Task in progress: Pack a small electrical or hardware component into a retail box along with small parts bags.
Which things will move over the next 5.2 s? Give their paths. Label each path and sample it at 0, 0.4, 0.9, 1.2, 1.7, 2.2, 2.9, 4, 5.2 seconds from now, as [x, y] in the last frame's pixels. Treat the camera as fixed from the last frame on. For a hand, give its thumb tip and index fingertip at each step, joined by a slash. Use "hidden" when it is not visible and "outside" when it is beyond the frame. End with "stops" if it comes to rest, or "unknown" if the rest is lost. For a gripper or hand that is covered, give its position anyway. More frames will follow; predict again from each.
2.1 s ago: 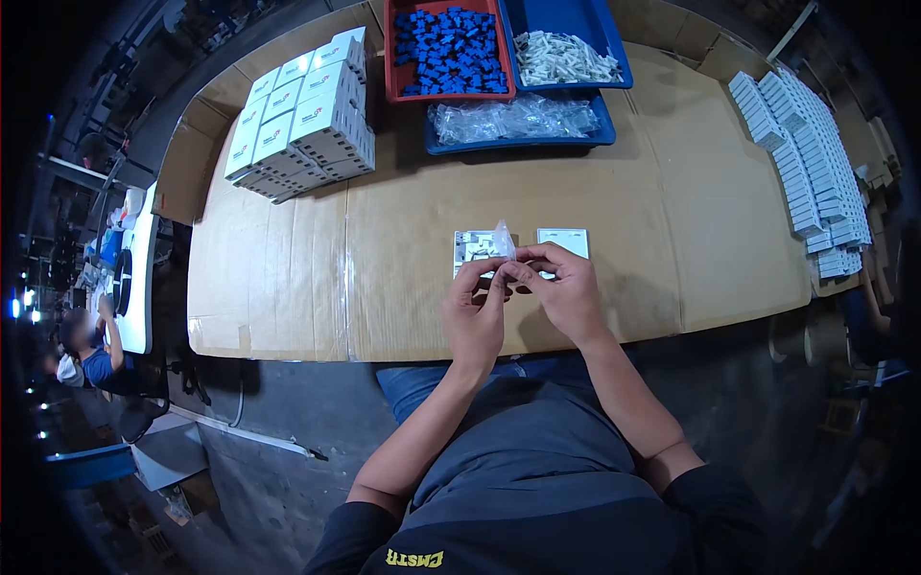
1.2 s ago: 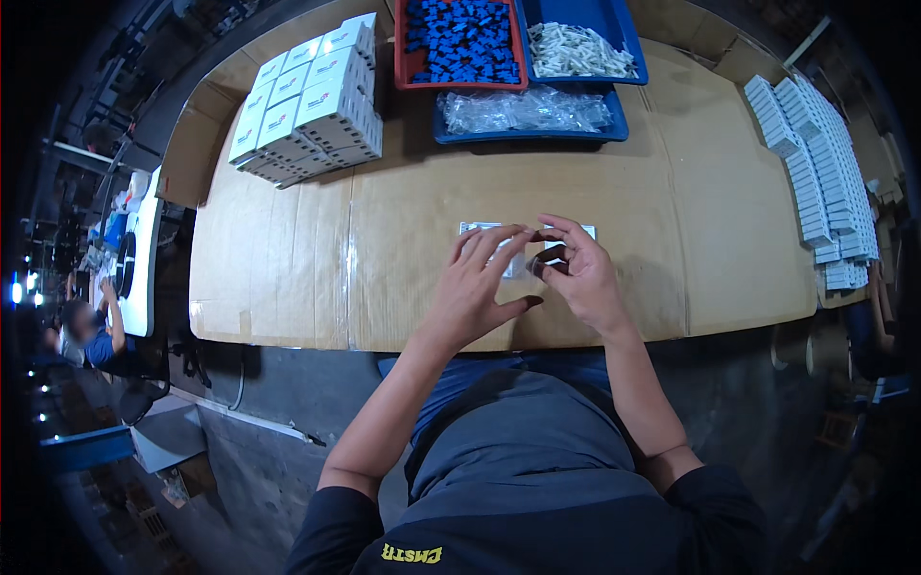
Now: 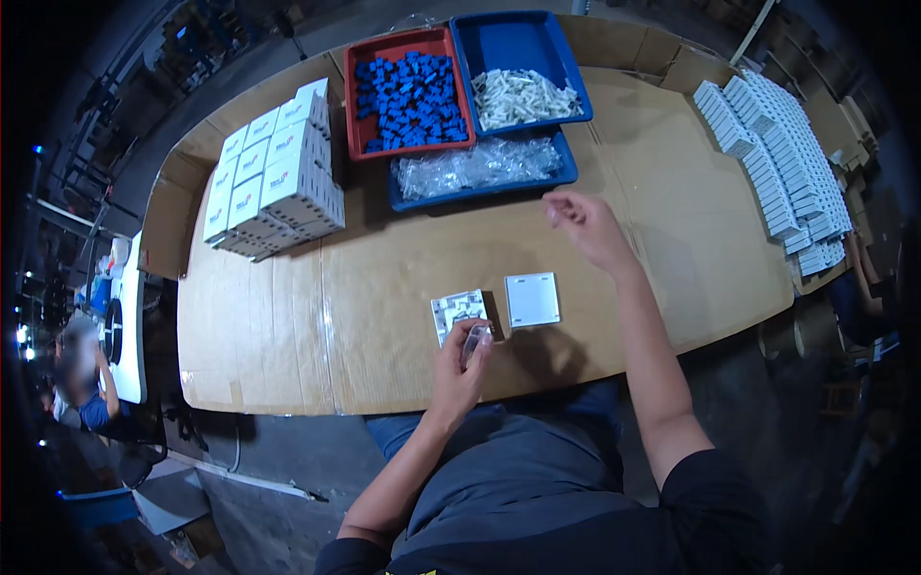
small clear plastic bag: [476, 338] [490, 351] [474, 343] [472, 341] [481, 340] [477, 343] [482, 350] [486, 339] [496, 341]
white plastic wall plug: hidden hidden hidden [579, 103] [495, 325] hidden hidden hidden hidden
white plastic wall plug: hidden hidden hidden hidden hidden hidden hidden [566, 101] [512, 323]
left hand: [488, 337]/[487, 327] [494, 346]/[502, 337] [482, 345]/[480, 326] [487, 343]/[476, 319] [498, 346]/[483, 317] [498, 346]/[486, 318] [499, 352]/[492, 317] [495, 347]/[485, 314] [507, 348]/[495, 315]
right hand: [548, 214]/[545, 204] [559, 111]/[556, 110] [553, 109]/[552, 107] [576, 108]/[578, 102] [505, 317]/[503, 311] [495, 331]/[488, 327] [485, 343]/[482, 342] [563, 105]/[563, 101] [519, 320]/[517, 311]

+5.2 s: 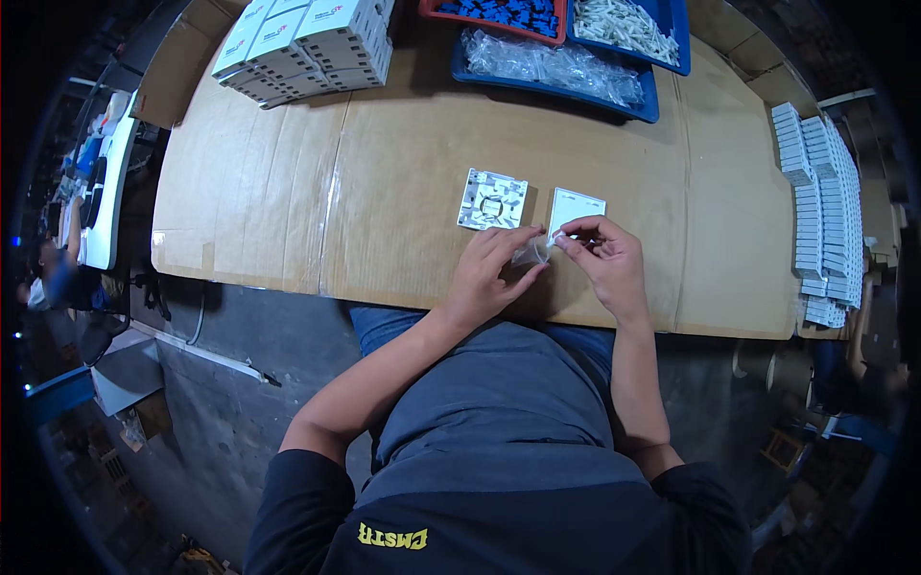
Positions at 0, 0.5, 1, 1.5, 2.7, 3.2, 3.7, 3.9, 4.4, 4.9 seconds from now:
small metal screw: hidden hidden hidden hidden hidden hidden [602, 173] [553, 247] hidden hidden
right hand: [562, 240]/[562, 229] [546, 253]/[548, 243] [551, 257]/[545, 251] [534, 265]/[531, 274] [639, 45]/[641, 47] [650, 37]/[652, 39] [611, 173]/[612, 168] [567, 254]/[566, 249] [546, 257]/[540, 249] [542, 255]/[536, 250]

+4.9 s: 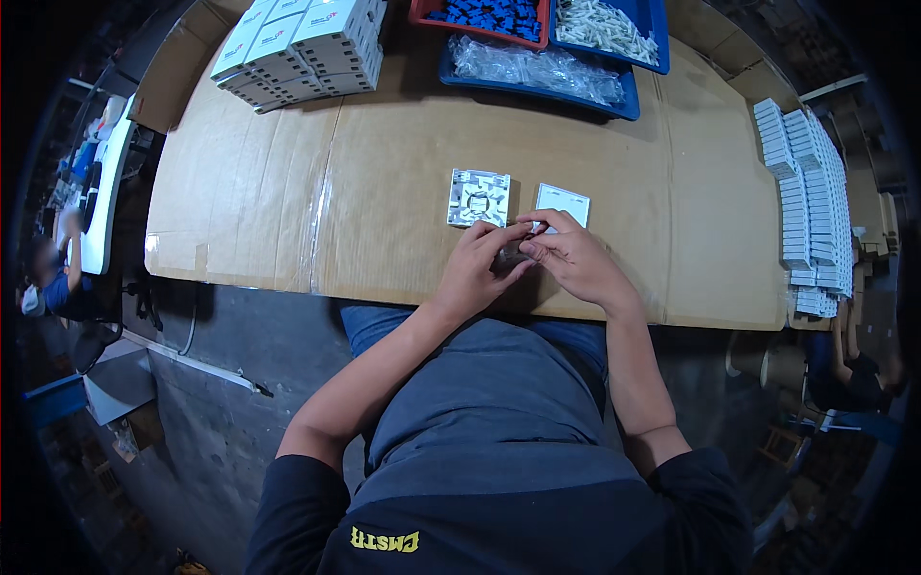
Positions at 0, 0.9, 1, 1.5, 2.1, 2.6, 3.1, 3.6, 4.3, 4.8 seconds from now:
white plastic wall plug: hidden hidden hidden hidden hidden hidden hidden [615, 106] [523, 239] hidden
left hand: [524, 265]/[526, 228] [526, 264]/[527, 228] [524, 264]/[527, 228] [521, 263]/[526, 229] [526, 263]/[527, 227] [519, 259]/[512, 224] [522, 259]/[515, 225] [520, 257]/[515, 221] [519, 259]/[518, 221] [502, 256]/[515, 220]
right hand: [527, 250]/[521, 246] [519, 253]/[519, 248] [515, 254]/[518, 255] [519, 247]/[520, 263] [522, 250]/[517, 250] [639, 66]/[639, 60] [630, 50]/[632, 45] [630, 110]/[624, 104] [534, 245]/[531, 236] [517, 252]/[520, 245]

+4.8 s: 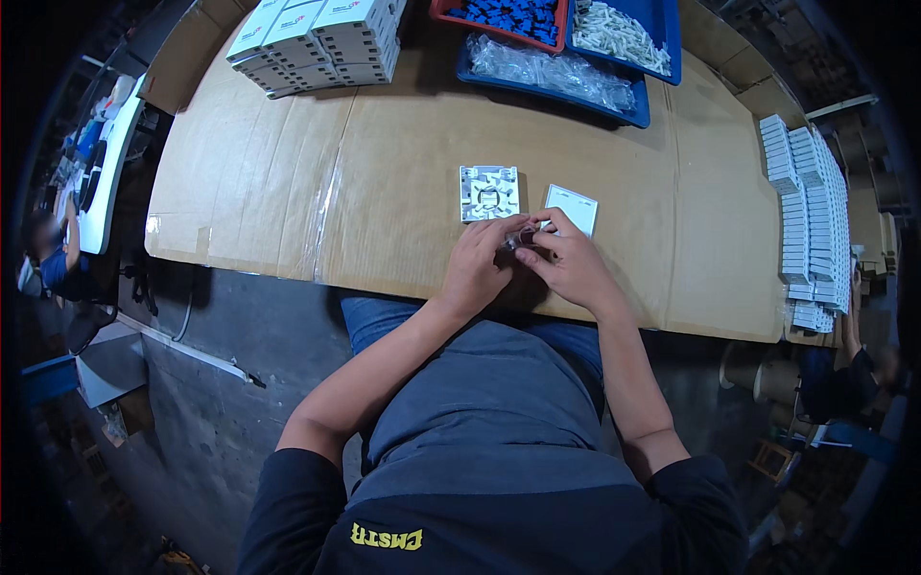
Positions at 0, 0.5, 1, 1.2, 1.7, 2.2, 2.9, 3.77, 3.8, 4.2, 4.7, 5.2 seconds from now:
small clear plastic bag: [518, 239] [533, 231] [529, 233] [528, 229] [531, 219] [510, 220] [474, 241] [497, 228] [498, 231] [498, 246] [508, 242] [512, 240]
small metal screw: hidden hidden hidden hidden hidden hidden hidden [522, 200] [520, 205] [503, 217] hidden hidden
left hand: [508, 254]/[524, 219] [526, 248]/[521, 217] [529, 243]/[529, 219] [529, 243]/[527, 222] [539, 240]/[521, 188] [520, 231]/[519, 206] [457, 210]/[500, 227] [473, 189]/[533, 224] [474, 191]/[532, 223] [489, 207]/[533, 224] [500, 222]/[540, 242] [503, 228]/[503, 218]
right hand: [524, 251]/[528, 245] [548, 241]/[530, 238] [547, 243]/[532, 233] [548, 234]/[535, 227] [548, 223]/[535, 217] [577, 186]/[564, 168] [647, 57]/[647, 54] [542, 202]/[532, 189] [537, 208]/[526, 195] [522, 231]/[509, 221] [527, 246]/[518, 237] [524, 241]/[528, 212]

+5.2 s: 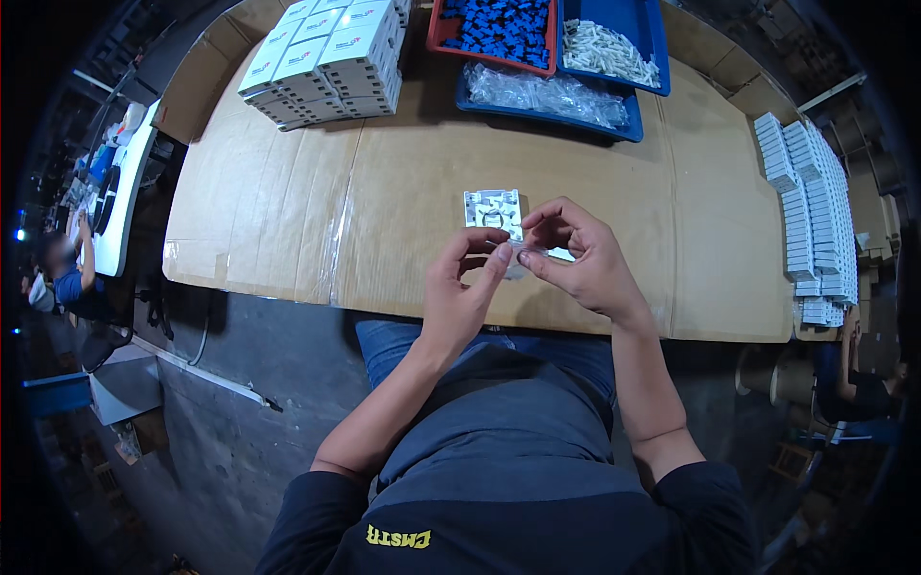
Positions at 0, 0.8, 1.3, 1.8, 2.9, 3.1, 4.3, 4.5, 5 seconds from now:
small clear plastic bag: [514, 259] [505, 248] [501, 247] [506, 247] [503, 259] [502, 252] [505, 244] stops
left hand: [505, 248]/[505, 238] [492, 237]/[491, 229] [485, 235]/[486, 229] [492, 238]/[494, 231] [499, 246]/[499, 243] [498, 244]/[498, 241] [487, 241]/[488, 233] [488, 242]/[489, 224] [498, 259]/[491, 217]
right hand: [525, 258]/[527, 231] [529, 239]/[521, 230] [523, 236]/[517, 231] [523, 238]/[518, 234] [513, 245]/[509, 239] [514, 240]/[510, 238] [517, 256]/[513, 227] [522, 249]/[520, 222] [523, 246]/[525, 219]

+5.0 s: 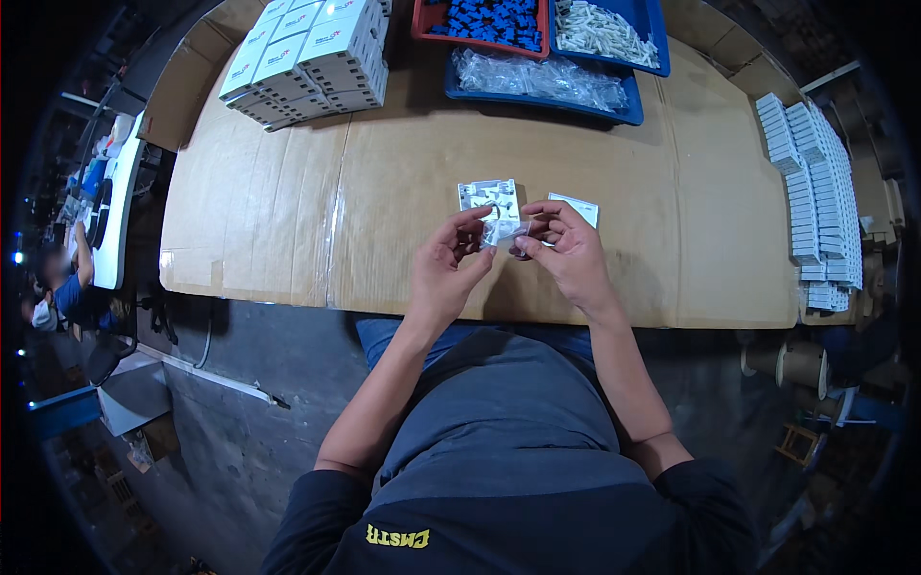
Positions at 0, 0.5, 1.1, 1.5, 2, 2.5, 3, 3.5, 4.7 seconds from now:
small clear plastic bag: [502, 233] [502, 233] [503, 242] [506, 229] [490, 209] [484, 199] [489, 203] [493, 201] [492, 196]
left hand: [496, 253]/[487, 210] [494, 243]/[486, 218] [496, 257]/[492, 237] [497, 241]/[492, 223] [476, 214]/[475, 200] [465, 226]/[467, 206] [467, 241]/[474, 214] [480, 236]/[474, 214] [476, 229]/[492, 201]
right hand: [522, 239]/[523, 211] [524, 238]/[517, 227] [520, 247]/[510, 226] [525, 230]/[515, 215] [507, 204]/[507, 198] [501, 198]/[503, 198] [507, 202]/[508, 202] [513, 202]/[515, 196] [521, 202]/[516, 192]

